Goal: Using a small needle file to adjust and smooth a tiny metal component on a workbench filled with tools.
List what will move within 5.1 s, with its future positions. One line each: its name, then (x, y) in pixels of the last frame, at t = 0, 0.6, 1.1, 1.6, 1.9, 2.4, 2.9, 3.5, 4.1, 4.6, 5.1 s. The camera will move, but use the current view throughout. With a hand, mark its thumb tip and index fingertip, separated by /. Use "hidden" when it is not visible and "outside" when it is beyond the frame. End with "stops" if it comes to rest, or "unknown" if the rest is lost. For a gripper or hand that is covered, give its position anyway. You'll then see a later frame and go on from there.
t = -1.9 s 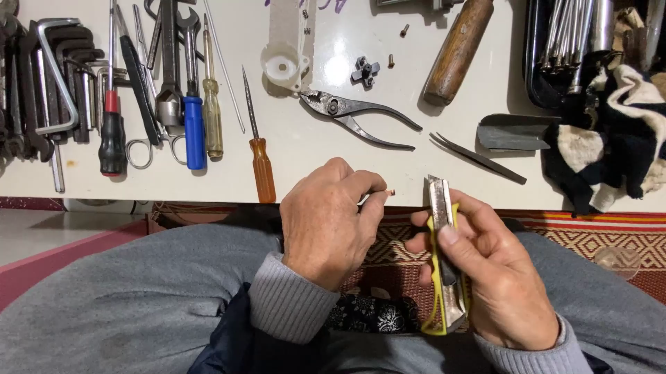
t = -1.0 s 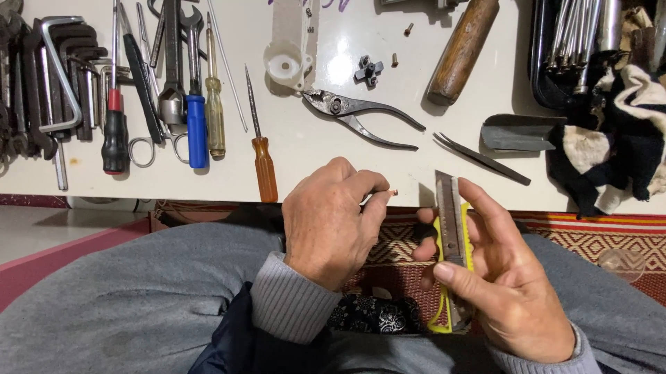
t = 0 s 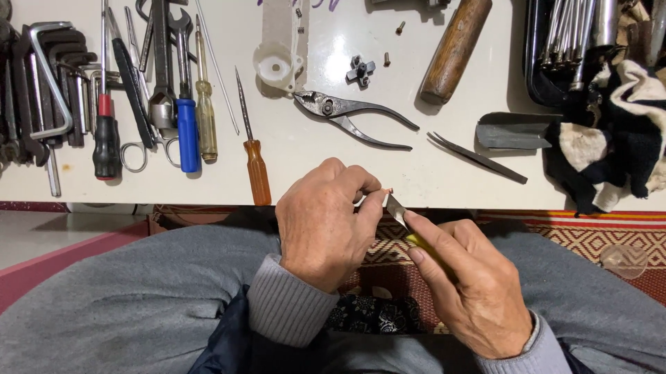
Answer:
yellow utility knife: (424, 245) (417, 239) (421, 242) (427, 245) (432, 243) (437, 244) (437, 247) (436, 249) (435, 251) (433, 247) (444, 269)
tiny metal component with copper tip: (387, 192) (387, 192) (387, 193) (386, 193) (389, 191) (393, 194) (391, 200) (389, 197) (387, 195) (386, 197) (401, 193)
left hand: (382, 187)/(374, 192) (382, 187)/(376, 193) (381, 186)/(376, 194) (381, 189)/(374, 190) (384, 189)/(378, 176) (391, 194)/(380, 193) (387, 201)/(382, 201) (390, 205)/(383, 212) (381, 198)/(388, 202) (382, 200)/(385, 194) (393, 196)/(405, 188)
right hand: (418, 253)/(411, 215) (420, 248)/(411, 214) (421, 248)/(412, 213) (419, 247)/(411, 213) (422, 246)/(415, 210) (427, 248)/(419, 211) (423, 250)/(415, 214) (424, 252)/(415, 216) (419, 252)/(411, 217) (421, 245)/(413, 211) (438, 214)/(426, 195)

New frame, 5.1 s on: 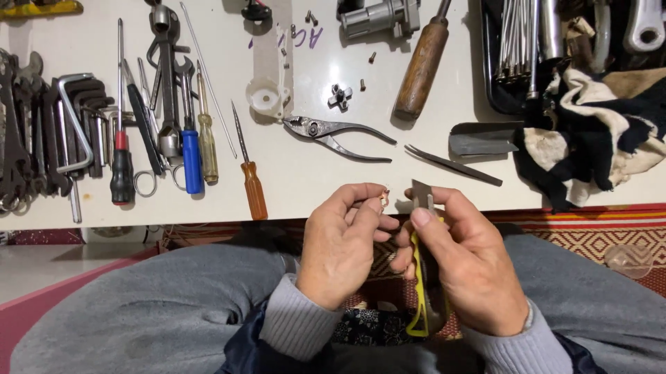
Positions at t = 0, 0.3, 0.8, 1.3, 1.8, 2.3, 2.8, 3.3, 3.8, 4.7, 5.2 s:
tiny metal component with copper tip: (384, 197) (395, 199) (397, 192) (397, 194) (398, 192) (399, 197) stops
left hand: (376, 200)/(388, 193) (389, 199)/(395, 192) (396, 192)/(402, 194) (396, 195)/(401, 197) (395, 194)/(400, 198) (394, 200)/(398, 200) (394, 201)/(399, 203) (395, 201)/(398, 204) (395, 200)/(399, 203) (392, 203)/(396, 203) (390, 202)/(396, 203)
right hand: (417, 214)/(407, 198) (408, 210)/(391, 200) (413, 205)/(393, 183) (420, 204)/(389, 183) (418, 209)/(397, 185) (409, 215)/(397, 189) (407, 220)/(400, 192) (406, 219)/(400, 194) (407, 216)/(397, 191) stops

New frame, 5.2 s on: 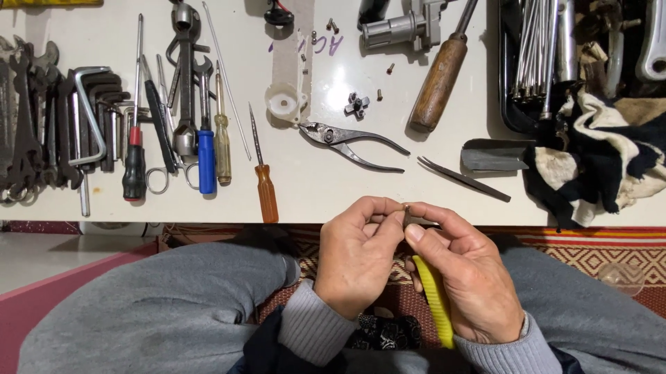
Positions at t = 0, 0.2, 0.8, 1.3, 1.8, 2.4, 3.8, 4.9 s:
yellow utility knife: (431, 283) (432, 282) (432, 280) (435, 278) (435, 278) (442, 273) (434, 281) (431, 284)
right hand: (413, 232)/(404, 207) (416, 230)/(406, 206) (418, 231)/(408, 205) (419, 232)/(412, 200) (417, 228)/(411, 203) (439, 213)/(418, 206) (427, 218)/(414, 209) (421, 218)/(408, 219)

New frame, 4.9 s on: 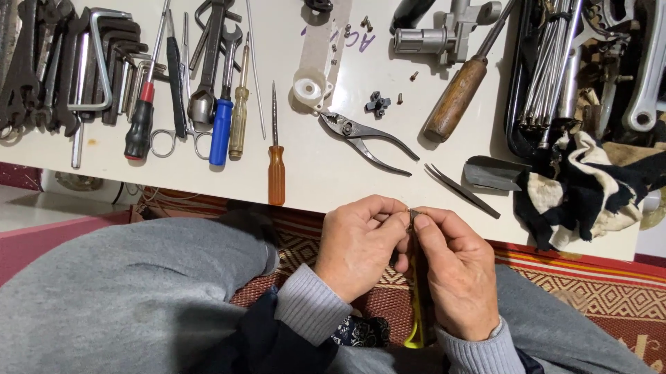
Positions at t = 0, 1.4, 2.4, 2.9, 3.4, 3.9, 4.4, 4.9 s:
yellow utility knife: (419, 283) (431, 288) (431, 289) (430, 289) (429, 290) (437, 281) (440, 280) (436, 274)

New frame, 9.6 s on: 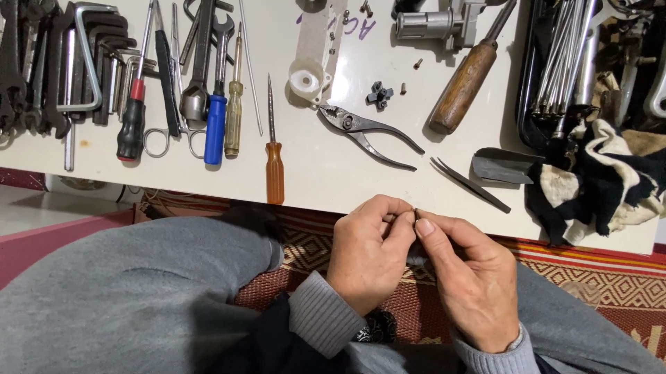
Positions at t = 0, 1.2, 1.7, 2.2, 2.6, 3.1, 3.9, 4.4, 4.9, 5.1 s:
yellow utility knife: (431, 270) (435, 270) (435, 270) (431, 271) (431, 270) (428, 269) (435, 273) (427, 272) (422, 246) (421, 246)
right hand: (423, 230)/(419, 214) (433, 226)/(427, 221) (434, 226)/(426, 221) (427, 230)/(419, 221) (429, 229)/(420, 222) (424, 229)/(417, 217) (437, 222)/(427, 219) (435, 219)/(426, 223) stops

